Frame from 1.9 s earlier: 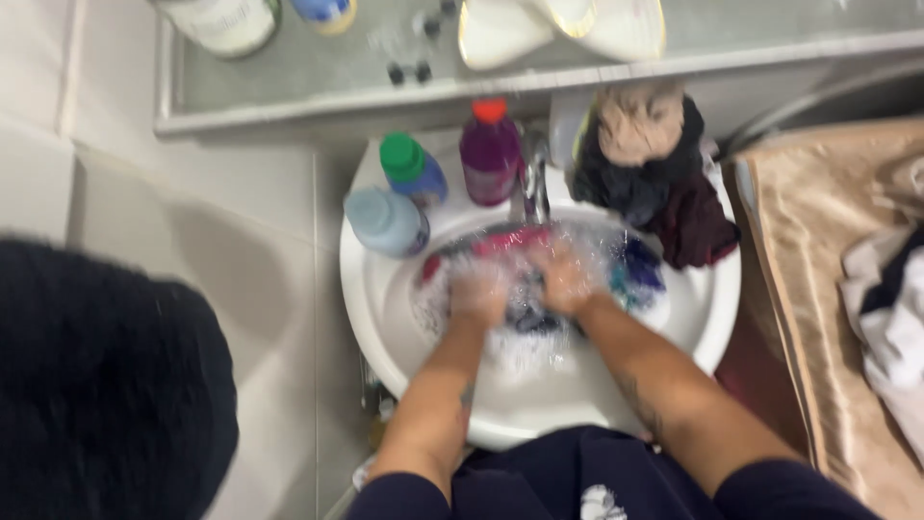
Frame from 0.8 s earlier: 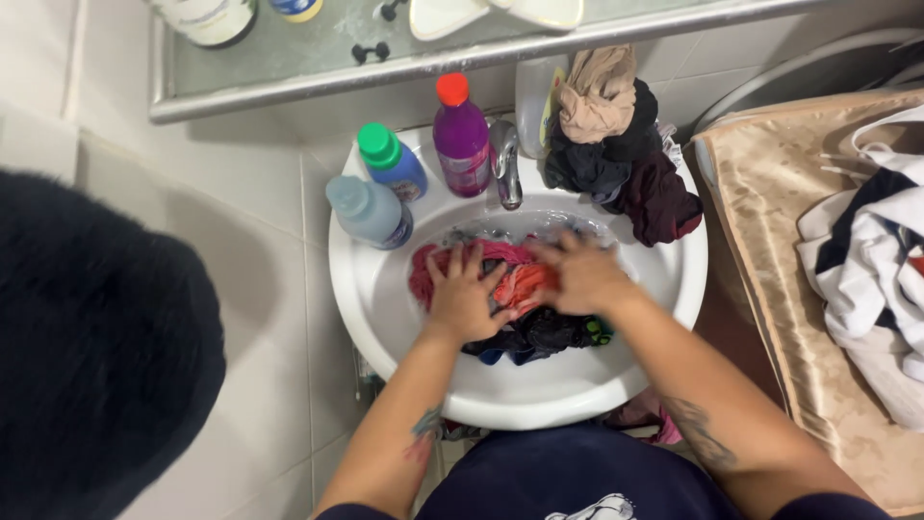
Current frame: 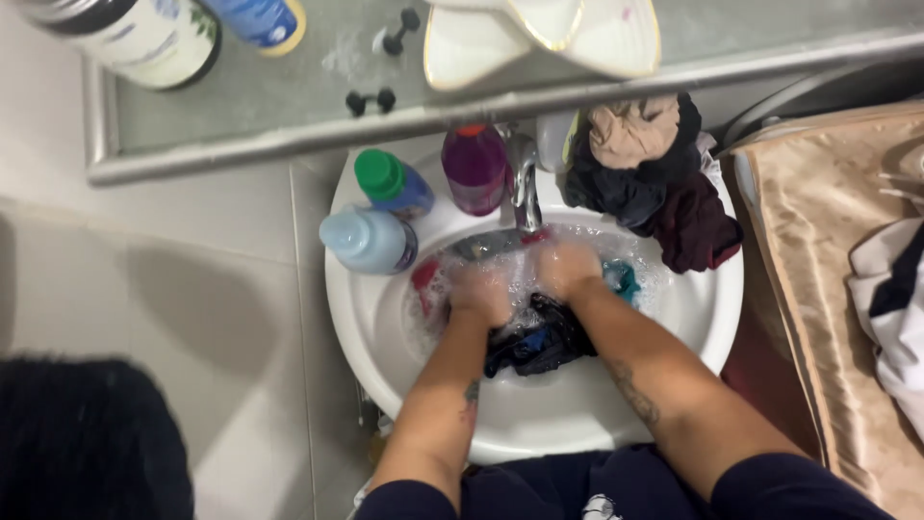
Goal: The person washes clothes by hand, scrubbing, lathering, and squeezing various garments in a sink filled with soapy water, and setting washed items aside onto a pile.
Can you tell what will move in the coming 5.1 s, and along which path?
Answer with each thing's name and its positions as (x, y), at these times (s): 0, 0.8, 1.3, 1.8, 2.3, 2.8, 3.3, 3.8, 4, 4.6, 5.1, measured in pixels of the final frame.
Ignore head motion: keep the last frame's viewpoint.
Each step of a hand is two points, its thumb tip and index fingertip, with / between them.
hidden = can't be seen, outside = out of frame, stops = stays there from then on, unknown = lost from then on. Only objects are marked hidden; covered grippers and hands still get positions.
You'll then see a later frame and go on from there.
coral orange underwear: hidden (563, 366) (563, 341) (541, 371) (541, 371) (541, 371) (541, 371) (541, 371) (541, 371) (541, 376) (541, 383)
red underwear with grey trim: hidden (564, 272) (560, 285) (556, 298) (552, 310) (553, 298) (555, 339) (565, 323) (601, 353) (599, 391) (599, 391)
pink underwear: hidden (541, 347) (529, 307) (520, 289) (533, 367) (506, 348) (499, 327) (512, 303) (500, 322) (453, 349) (453, 349)
grey garment: (484, 247) (504, 282) (501, 250) (488, 245) (483, 252) (483, 252) (483, 252) (483, 252) (471, 324) (432, 280) hidden
black garment: (537, 341) (537, 341) (536, 288) (534, 249) (542, 288) (534, 331) (546, 311) (559, 288) (567, 307) (577, 372) (577, 372)
teal garment: (621, 280) (621, 280) (621, 280) (621, 280) (621, 280) (621, 280) (621, 280) (621, 280) (604, 366) (585, 346) (585, 346)
left hand: (505, 313)/(506, 267) (506, 360)/(496, 319) (516, 317)/(502, 293) (503, 302)/(486, 260) (488, 344)/(477, 309) (495, 307)/(500, 271) (505, 284)/(505, 278) (494, 301)/(492, 258) (460, 285)/(462, 264) (492, 375)/(478, 334) (494, 320)/(491, 296)
right hand: (540, 271)/(533, 254) (575, 361)/(549, 288) (536, 325)/(548, 283) (548, 277)/(542, 244) (573, 363)/(565, 333) (538, 364)/(525, 285) (531, 313)/(531, 288) (537, 258)/(543, 240) (588, 257)/(587, 242) (540, 366)/(539, 335) (561, 309)/(578, 312)

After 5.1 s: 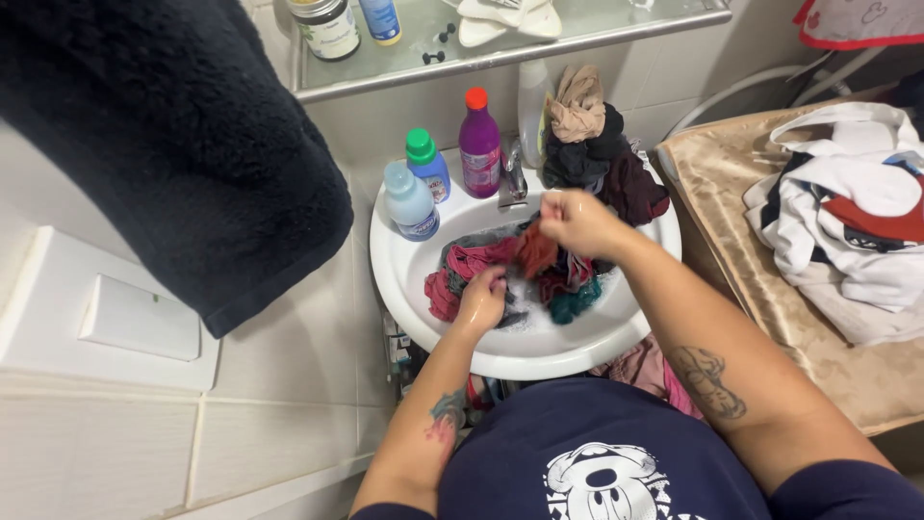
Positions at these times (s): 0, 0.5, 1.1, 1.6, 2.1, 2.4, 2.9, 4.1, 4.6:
coral orange underwear: (536, 250) (513, 228) (541, 250) (533, 228) (532, 232) (530, 260) (529, 251) (519, 266) (525, 289)
left hand: (504, 284)/(501, 271) (508, 216)/(520, 211) (511, 236)/(519, 244) (471, 201)/(477, 223) (476, 205)/(475, 216) (501, 242)/(498, 253) (498, 224)/(489, 226) (481, 253)/(501, 260) (524, 259)/(534, 275)
right hand: (546, 227)/(557, 226) (546, 191)/(534, 180) (570, 216)/(571, 230) (594, 198)/(587, 209) (577, 205)/(577, 209) (545, 212)/(543, 226) (548, 242)/(545, 236) (541, 248)/(531, 255) (522, 251)/(527, 266)

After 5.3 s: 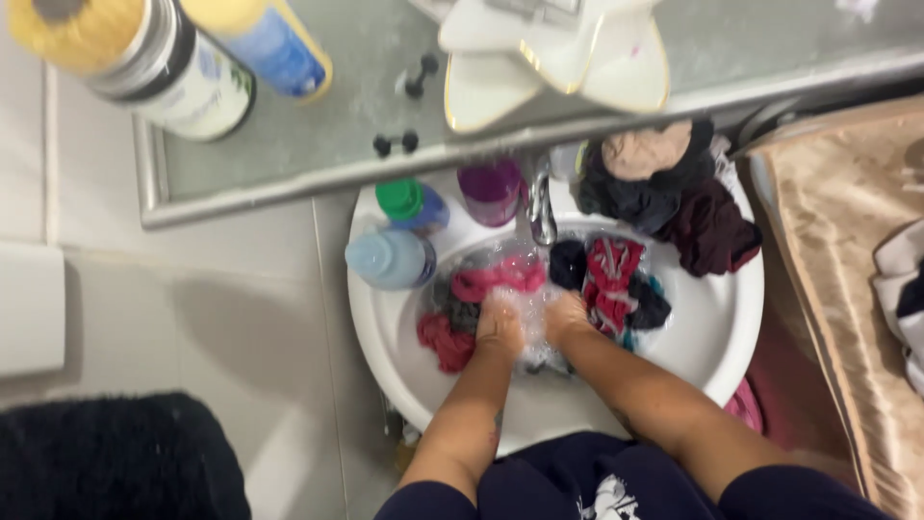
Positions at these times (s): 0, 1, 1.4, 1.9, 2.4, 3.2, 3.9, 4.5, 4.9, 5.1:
coral orange underwear: hidden (521, 297) (528, 326) (581, 311) (524, 307) (528, 328) (537, 320) (545, 293) (532, 291) (527, 292)
left hand: (524, 317)/(520, 293) (506, 273)/(526, 283) (521, 288)/(549, 305) (477, 281)/(486, 303) (514, 310)/(508, 299) (517, 278)/(542, 289) (550, 350)/(532, 300) (531, 274)/(523, 261) (560, 295)/(554, 282) (558, 288)/(543, 284)
right hand: (552, 328)/(557, 313) (512, 312)/(521, 320) (538, 278)/(547, 295) (672, 274)/(687, 269) (543, 324)/(547, 314) (514, 275)/(522, 298) (532, 308)/(537, 303) (581, 271)/(555, 262) (520, 338)/(514, 318) (514, 339)/(509, 316)

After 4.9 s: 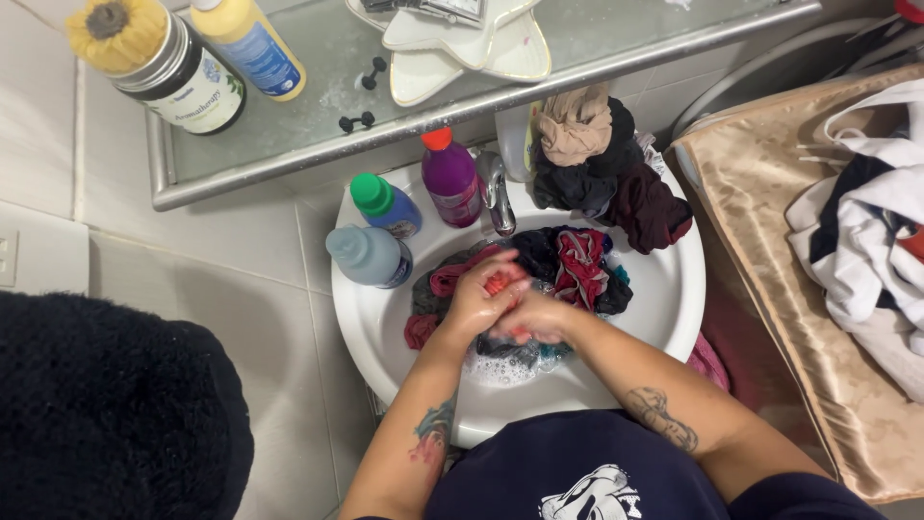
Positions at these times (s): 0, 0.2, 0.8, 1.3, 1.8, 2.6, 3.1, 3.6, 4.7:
coral orange underwear: (500, 286) (497, 290) (520, 334) (516, 324) (511, 314) (583, 71) (596, 79) (570, 91) (582, 104)
red underwear with grey trim: (579, 266) (579, 266) (579, 266) (579, 266) (579, 266) (579, 266) (579, 266) (579, 266) (509, 281)
left hand: (522, 285)/(516, 275) (523, 284)/(510, 282) (528, 287)/(519, 310) (493, 273)/(502, 300) (489, 323)/(494, 315) (484, 366)/(472, 381) stops
right hand: (494, 330)/(488, 315) (490, 333)/(484, 314) (503, 341)/(497, 332) (505, 342)/(506, 331) (519, 340)/(509, 301) (571, 103)/(574, 52) (577, 110)/(604, 55) (597, 94)/(589, 72) (527, 303)/(521, 304)

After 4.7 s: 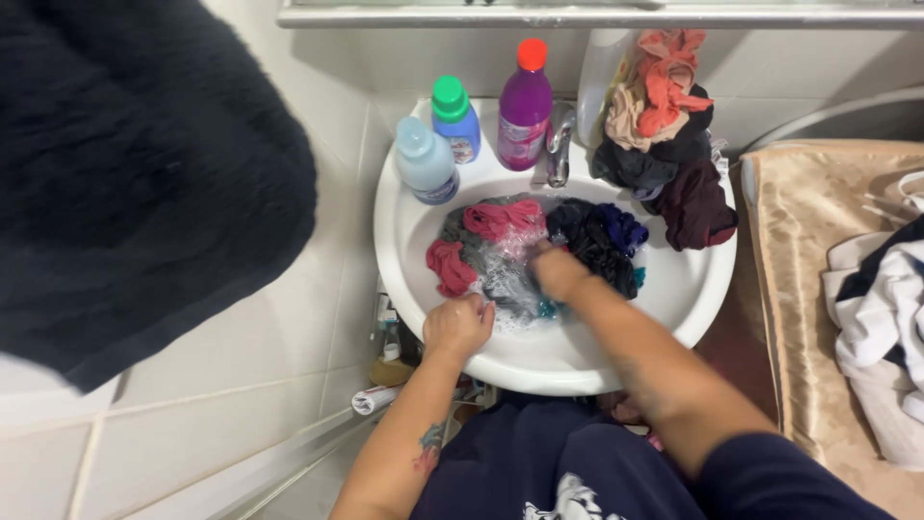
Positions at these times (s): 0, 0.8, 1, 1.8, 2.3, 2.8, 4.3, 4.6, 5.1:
red underwear with grey trim: (537, 254) (574, 262) (563, 266) (569, 251) (541, 268) (546, 283) (536, 319) (534, 290) (528, 276)
left hand: (490, 308)/(476, 316) (501, 242)/(493, 231) (495, 249)/(500, 227) (435, 228)/(431, 233) (531, 241)/(531, 244) (447, 290)/(437, 258) (526, 276)/(539, 285) (527, 257)/(539, 277) (503, 277)/(501, 263)
right hand: (548, 279)/(540, 280) (655, 264)/(634, 234) (637, 270)/(650, 263) (690, 238)/(695, 232) (543, 305)/(559, 241) (615, 243)/(608, 249) (524, 262)/(524, 285) (535, 248)/(536, 263) (540, 301)/(538, 273)

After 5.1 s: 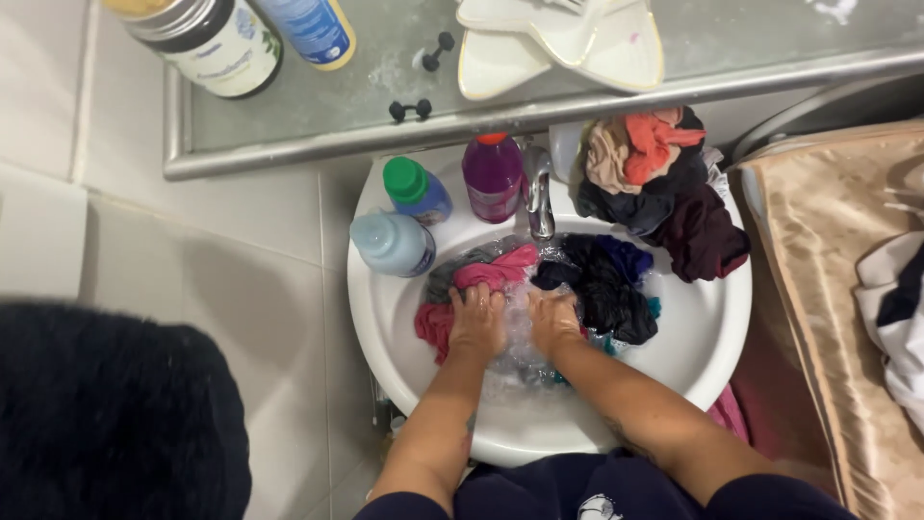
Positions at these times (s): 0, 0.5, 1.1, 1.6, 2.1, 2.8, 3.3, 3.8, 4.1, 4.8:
red underwear with grey trim: (524, 323) (516, 307) (526, 327) (527, 317) (527, 305) (535, 360) (537, 343) (540, 327) (696, 221) (700, 193)
left hand: (498, 316)/(494, 299) (497, 273)/(514, 286) (520, 289)/(538, 296) (523, 345)/(518, 297) (559, 336)/(521, 279) (556, 338)/(552, 332) (524, 285)/(528, 307) (518, 288)/(530, 289) (497, 360)/(485, 356) (483, 375)/(468, 394)
right hand: (542, 330)/(535, 298) (514, 302)/(522, 313) (523, 305)/(530, 328) (537, 341)/(536, 309) (515, 278)/(508, 271) (526, 372)/(504, 357) (523, 360)/(524, 345) (544, 361)/(553, 330) (665, 237)/(736, 202) (609, 271)/(609, 261)

